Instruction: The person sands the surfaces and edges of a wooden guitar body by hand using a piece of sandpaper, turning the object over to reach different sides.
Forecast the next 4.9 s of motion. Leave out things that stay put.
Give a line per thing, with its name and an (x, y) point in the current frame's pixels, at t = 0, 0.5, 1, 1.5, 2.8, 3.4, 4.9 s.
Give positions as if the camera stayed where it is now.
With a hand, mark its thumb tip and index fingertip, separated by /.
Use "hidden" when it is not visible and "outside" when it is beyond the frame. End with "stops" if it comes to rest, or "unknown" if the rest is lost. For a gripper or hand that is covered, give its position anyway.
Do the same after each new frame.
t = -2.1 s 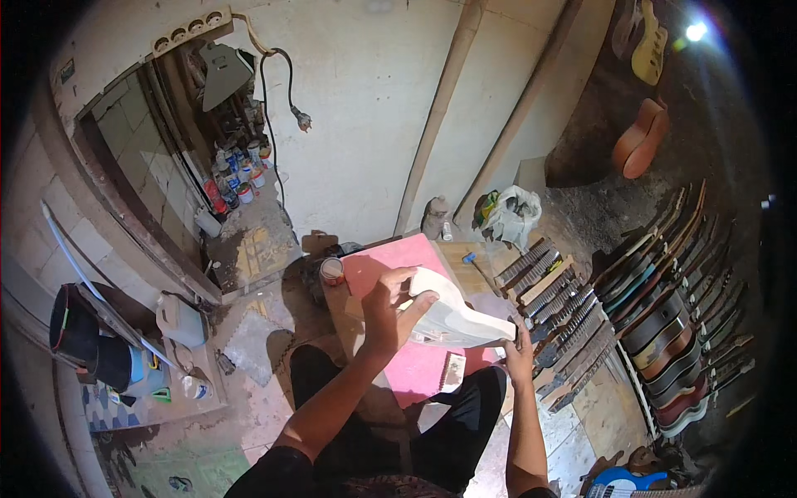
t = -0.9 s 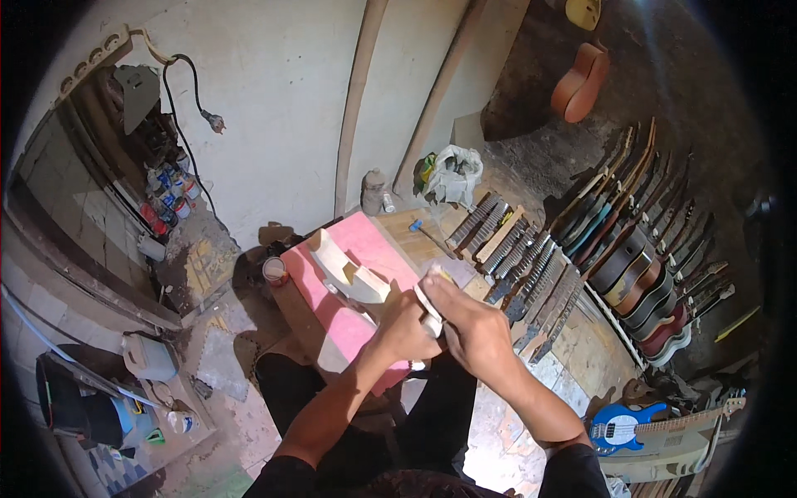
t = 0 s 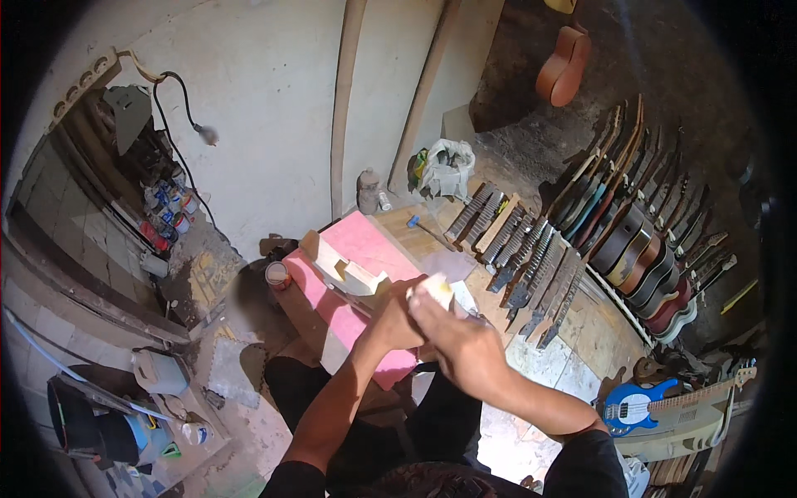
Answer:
folded piece of sandpaper: (423, 293) (409, 308) (416, 312) (429, 284) (428, 299) (474, 263) (457, 322)
left hand: (440, 323)/(433, 299) (439, 329)/(436, 311) (441, 342)/(438, 320) (439, 324)/(438, 309) (451, 324)/(444, 297) (458, 326)/(448, 299) (440, 321)/(452, 263)
right hand: (444, 344)/(418, 302) (441, 348)/(413, 313) (453, 337)/(422, 303) (451, 331)/(424, 297) (469, 326)/(436, 300) (496, 284)/(471, 265) (455, 338)/(448, 319)

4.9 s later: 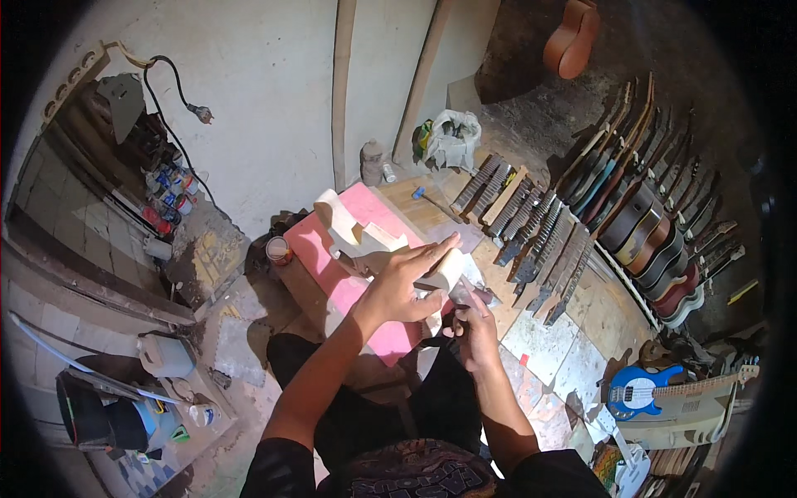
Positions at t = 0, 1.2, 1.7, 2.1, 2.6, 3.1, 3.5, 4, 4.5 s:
cream wooden electric guitar body: (377, 255) (395, 230) (395, 229) (398, 229) (398, 231) (397, 234) (408, 244) (406, 259) (406, 271)
folded piece of sandpaper: (462, 296) (475, 305) (479, 296) (498, 235) (495, 238) (496, 234) (489, 246) (499, 245) (449, 223)
left hand: (443, 296)/(455, 234) (462, 249)/(464, 217) (467, 248)/(462, 224) (462, 252)/(465, 203) (460, 253)/(464, 210) (459, 261)/(456, 219) (423, 263)/(414, 236) (352, 210)/(339, 203) (364, 271)/(353, 261)
right hand: (460, 314)/(453, 293) (475, 325)/(471, 308) (479, 318)/(475, 297) (490, 248)/(500, 212) (480, 248)/(494, 210) (471, 243)/(482, 212) (458, 261)/(472, 226) (475, 258)/(483, 225) (456, 265)/(443, 229)

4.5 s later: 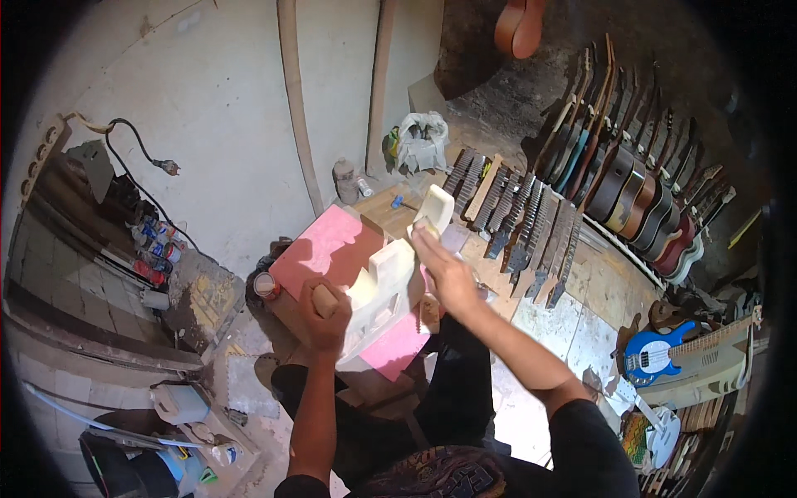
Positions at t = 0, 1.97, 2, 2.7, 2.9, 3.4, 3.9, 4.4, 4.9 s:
cream wooden electric guitar body: (384, 289) (405, 277) (405, 276) (405, 276) (402, 278) (393, 281) (397, 280) (400, 281) (393, 282)
folded piece of sandpaper: (420, 233) (439, 225) (447, 213) (436, 233) (446, 202) (433, 200) (433, 227) (427, 236) (423, 235)
left hand: (343, 296)/(329, 289) (375, 286)/(362, 281) (375, 287)/(362, 283) (372, 294)/(358, 286) (368, 294)/(354, 288) (355, 297)/(340, 293) (364, 295)/(349, 290) (370, 296)/(354, 292) (356, 300)/(343, 297)
right hand: (434, 273)/(414, 240) (462, 234)/(438, 210) (464, 231)/(441, 207) (460, 250)/(433, 227) (466, 232)/(443, 206) (452, 233)/(427, 205) (452, 237)/(428, 213) (454, 257)/(427, 231) (447, 261)/(421, 234)

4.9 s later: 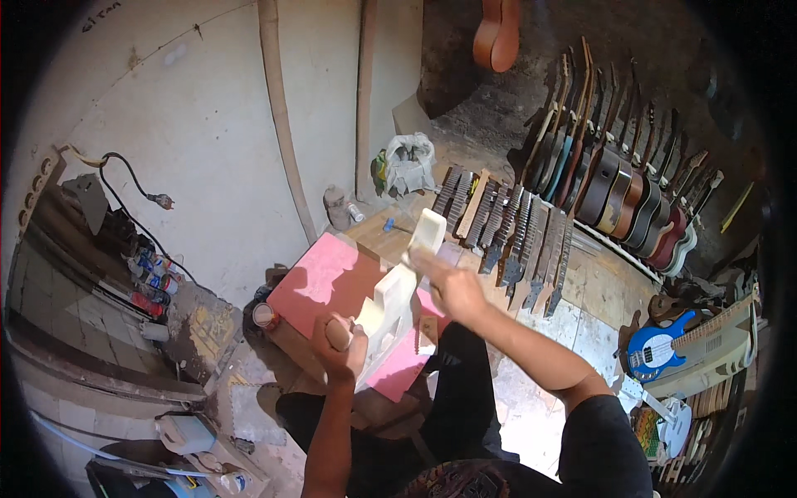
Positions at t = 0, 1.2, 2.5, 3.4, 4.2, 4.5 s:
cream wooden electric guitar body: (389, 306) (374, 318) (374, 328) (384, 315) (380, 339) (389, 339)
folded piece of sandpaper: (415, 259) (411, 329) (398, 335) (370, 348) (369, 383) (366, 381)
left hand: (354, 326)/(341, 324) (335, 344)/(320, 342) (337, 364)/(324, 360) (348, 346)/(333, 341) (348, 388)/(336, 383) (365, 397)/(350, 397)
right hand: (439, 282)/(413, 257) (410, 321)/(381, 280) (405, 335)/(380, 290) (396, 362)/(367, 337) (394, 395)/(362, 373) (400, 403)/(365, 379)

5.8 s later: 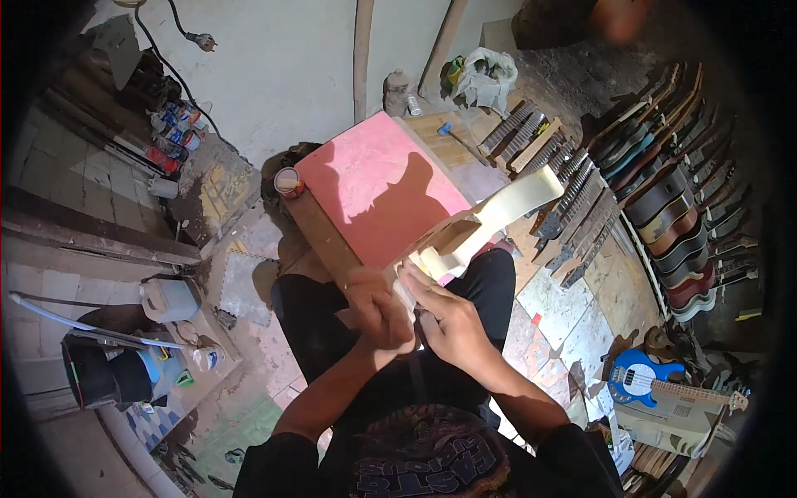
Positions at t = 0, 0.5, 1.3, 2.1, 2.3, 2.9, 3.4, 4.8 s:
cream wooden electric guitar body: (446, 247) (442, 246) (435, 245) (433, 245) (441, 246) (437, 236) (435, 239) (403, 208)
folded piece of sandpaper: (405, 280) (399, 278) (392, 278) (395, 283) (406, 273) (401, 287) (397, 285) (428, 170)
left hand: (397, 306)/(380, 296) (388, 301)/(370, 294) (380, 295)/(369, 290) (389, 297)/(373, 290) (392, 295)/(379, 290) (384, 281)/(372, 274) (384, 286)/(372, 283) (379, 200)/(326, 201)
right hand: (432, 319)/(405, 278) (426, 314)/(399, 274) (413, 320)/(387, 284) (426, 317)/(396, 277) (434, 299)/(405, 264) (426, 321)/(395, 281) (426, 323)/(390, 278) (419, 191)/(430, 161)

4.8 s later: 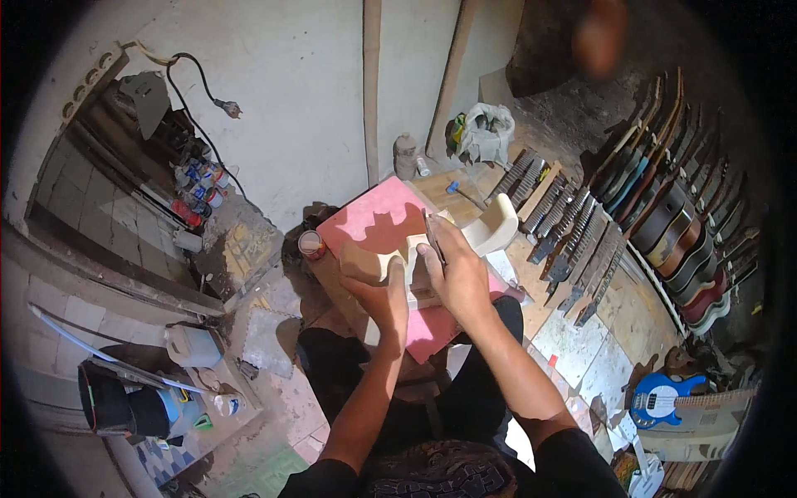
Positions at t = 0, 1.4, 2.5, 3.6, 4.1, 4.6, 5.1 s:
cream wooden electric guitar body: (413, 264) (414, 275) (459, 274) (472, 272) (473, 274) stops
folded piece of sandpaper: (432, 230) (441, 248) (438, 307) (443, 289) (437, 292) (452, 305) (445, 303)
left hand: (392, 258)/(347, 260) (344, 265)/(351, 249) (420, 286)/(426, 258) (425, 280)/(427, 243) (428, 287)/(430, 254) (423, 294)/(417, 249) (424, 288)/(413, 242)
right hand: (425, 248)/(433, 222) (434, 264)/(440, 235) (471, 341)/(440, 301) (469, 330)/(445, 285) (465, 336)/(444, 291) (468, 339)/(448, 294) (470, 340)/(447, 294)

